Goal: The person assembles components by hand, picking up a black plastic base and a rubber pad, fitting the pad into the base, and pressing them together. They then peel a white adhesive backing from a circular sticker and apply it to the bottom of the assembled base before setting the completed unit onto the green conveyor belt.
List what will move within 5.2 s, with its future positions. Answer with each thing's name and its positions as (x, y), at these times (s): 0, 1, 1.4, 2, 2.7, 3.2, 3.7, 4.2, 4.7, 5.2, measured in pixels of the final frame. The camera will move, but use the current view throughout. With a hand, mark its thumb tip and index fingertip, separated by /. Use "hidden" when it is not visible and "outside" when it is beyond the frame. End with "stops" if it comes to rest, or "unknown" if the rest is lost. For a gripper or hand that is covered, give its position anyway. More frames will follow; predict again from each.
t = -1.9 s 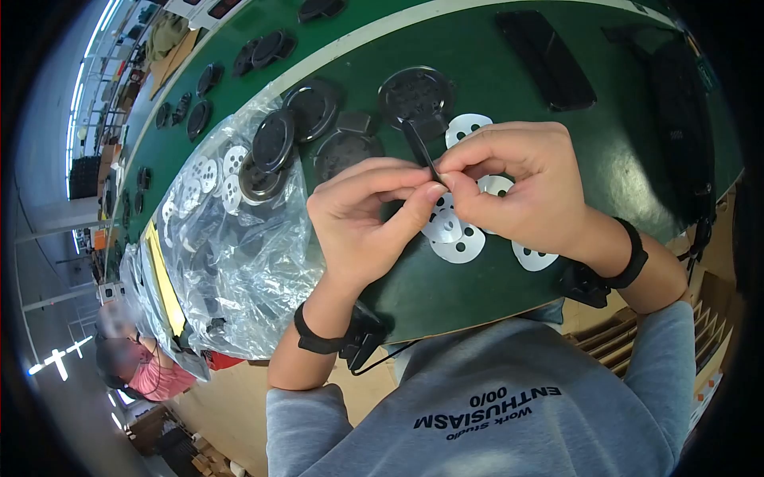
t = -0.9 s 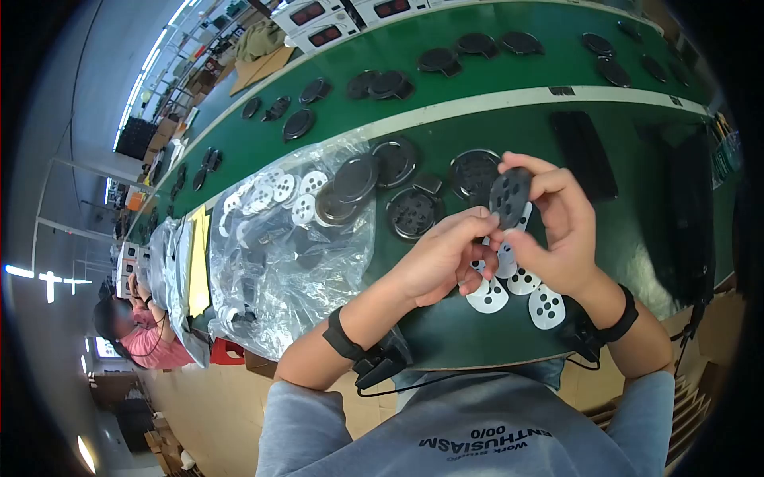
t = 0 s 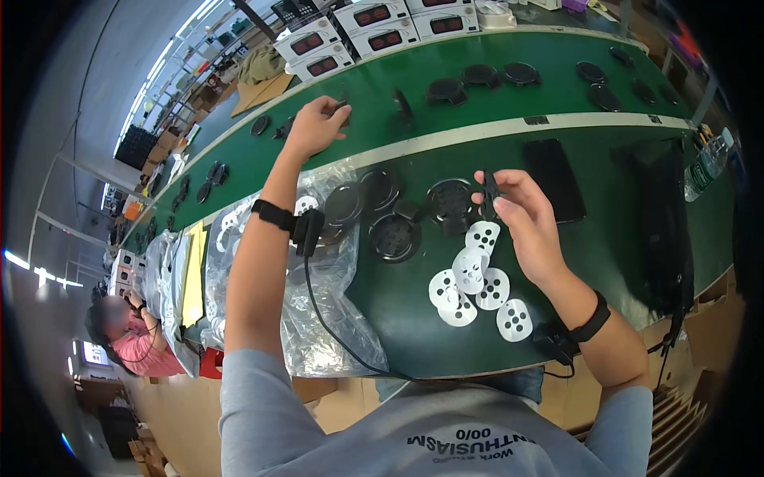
black round rubber pad: (489, 196) (460, 217) (462, 216) (461, 216) (459, 219) (459, 223) (448, 229) (475, 217) (503, 102) (537, 84)
black round plastic base: (338, 110) (420, 231) (418, 230) (420, 231) (431, 226) (443, 227) (441, 230) (471, 218) (502, 103) (537, 86)
left hand: (347, 110)/(342, 115) (439, 261)/(428, 217) (443, 263)/(433, 222) (438, 261)/(428, 225) (439, 261)/(426, 239) (445, 264)/(430, 246) (439, 256)/(421, 248) (437, 250)/(426, 221) (435, 252)/(430, 232) (435, 255)/(431, 248)
right hand: (497, 202)/(491, 182) (471, 229)/(471, 195) (471, 229)/(472, 195) (470, 230)/(470, 198) (462, 247)/(464, 210) (464, 248)/(463, 218) (456, 259)/(453, 230) (483, 197)/(489, 217) (497, 117)/(510, 87) (533, 80)/(548, 79)

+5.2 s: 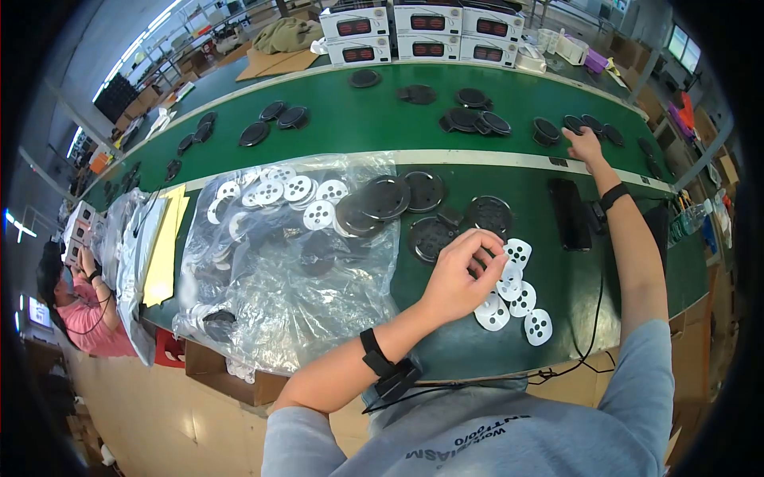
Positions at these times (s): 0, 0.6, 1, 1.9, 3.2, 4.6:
black round plastic base: (418, 94) (418, 94) (432, 92) (421, 207) stops
black round rubber pad: hidden hidden hidden hidden (258, 320) (505, 233)
left hand: (502, 261)/(500, 255) (438, 109)/(426, 89) (432, 103)/(415, 99) (277, 309)/(267, 300) (255, 323)/(245, 318) (499, 259)/(499, 246)
right hand: (563, 128)/(572, 129) (532, 241)/(530, 232) (534, 238)/(533, 233) (530, 239)/(528, 235) (529, 237)/(528, 234) (513, 255)/(515, 242)

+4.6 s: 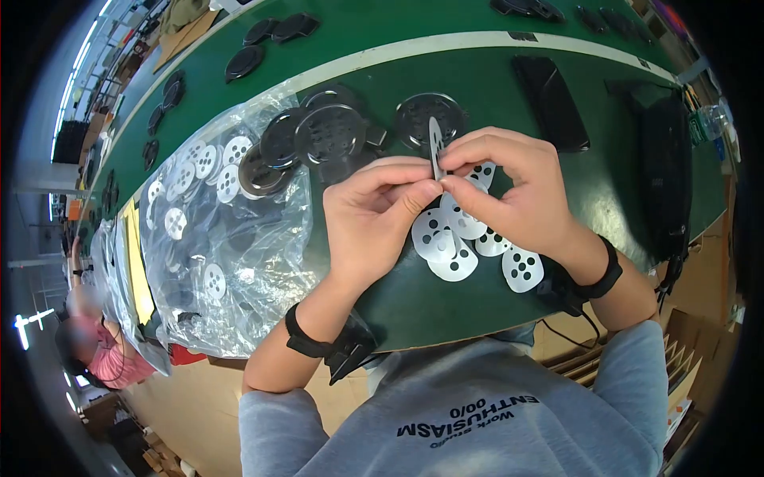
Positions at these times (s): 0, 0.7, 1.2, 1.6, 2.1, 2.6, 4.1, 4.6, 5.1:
black round plastic base: (331, 136) (331, 136) (331, 136) (331, 136) (331, 136) (331, 136) (413, 123) (439, 144) (447, 145)
black round rubber pad: (433, 148) (439, 160) (434, 154) (436, 157) (439, 153) (409, 149) (456, 132) stops
white perforated backing paper: (437, 145) hidden hidden hidden hidden (463, 147) (429, 242) stops
left hand: (434, 189)/(430, 168) (441, 198)/(437, 181) (433, 191)/(431, 175) (439, 195)/(435, 178) (441, 193)/(438, 176) (373, 158)/(385, 154) (394, 168)/(383, 138) (405, 183)/(415, 166) (416, 190)/(418, 169)
right hand: (453, 182)/(451, 161) (463, 187)/(460, 178) (461, 186)/(453, 175) (459, 187)/(456, 177) (459, 187)/(462, 177) (491, 161)/(493, 152) (480, 166)/(484, 113) (484, 140)/(486, 103) (479, 141)/(482, 108)

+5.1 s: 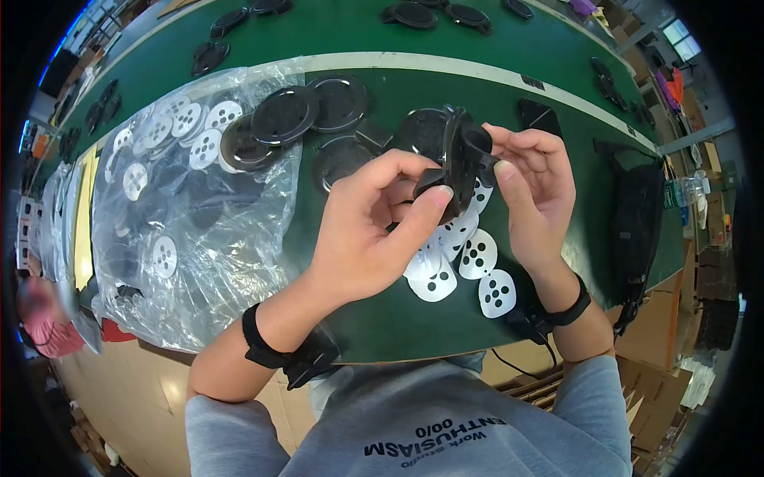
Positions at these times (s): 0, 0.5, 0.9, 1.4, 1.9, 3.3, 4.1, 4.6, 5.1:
black round plastic base: (457, 163) (459, 159) (467, 154) (459, 173) (488, 136) hidden hidden hidden hidden
black round rubber pad: (480, 151) (477, 148) (479, 151) (467, 173) (494, 135) hidden hidden hidden hidden
white perforated disc: hidden hidden hidden hidden hidden hidden (560, 321) (556, 322) (494, 278)
left hand: (438, 198)/(442, 178) (441, 198)/(444, 176) (443, 196)/(448, 173) (447, 194)/(439, 175) (402, 173)/(392, 136) (188, 212)/(192, 180) (543, 334)/(571, 323) (554, 353)/(542, 310) (498, 324)/(504, 304)
right hand: (500, 167)/(513, 137) (488, 178)/(511, 142) (473, 198)/(499, 152) (475, 188)/(481, 147) (524, 130)/(515, 144) (530, 300)/(524, 277) (564, 334)/(551, 315) (573, 332)/(582, 309) (550, 329)/(558, 315)

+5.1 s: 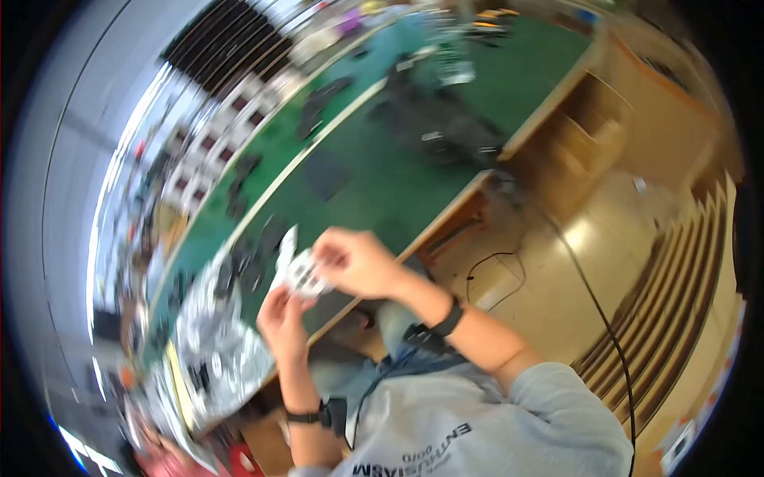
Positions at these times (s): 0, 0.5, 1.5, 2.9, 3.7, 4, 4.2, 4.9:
white perforated disc: (308, 274) (266, 253) (266, 237) (271, 278) stops
black round plastic base: hidden (163, 276) (163, 276) (163, 276) (163, 276) (163, 276) (178, 267) (216, 249)
black round plastic base: (178, 250) (178, 250) (178, 250) (233, 196) (242, 178) hidden hidden hidden
left hand: (293, 295)/(292, 283) (238, 279)/(238, 266) (234, 257)/(233, 248) (237, 266)/(228, 258) (230, 263)/(226, 263) (234, 266)/(229, 266) (234, 268)/(230, 268) (208, 266)/(207, 267)
right hand: (319, 273)/(321, 261) (243, 264)/(238, 253) (246, 255)/(239, 248) (231, 194)/(243, 192) (230, 177)/(254, 184) (216, 248)/(209, 241) (213, 246)/(209, 242) (225, 217)/(234, 219)

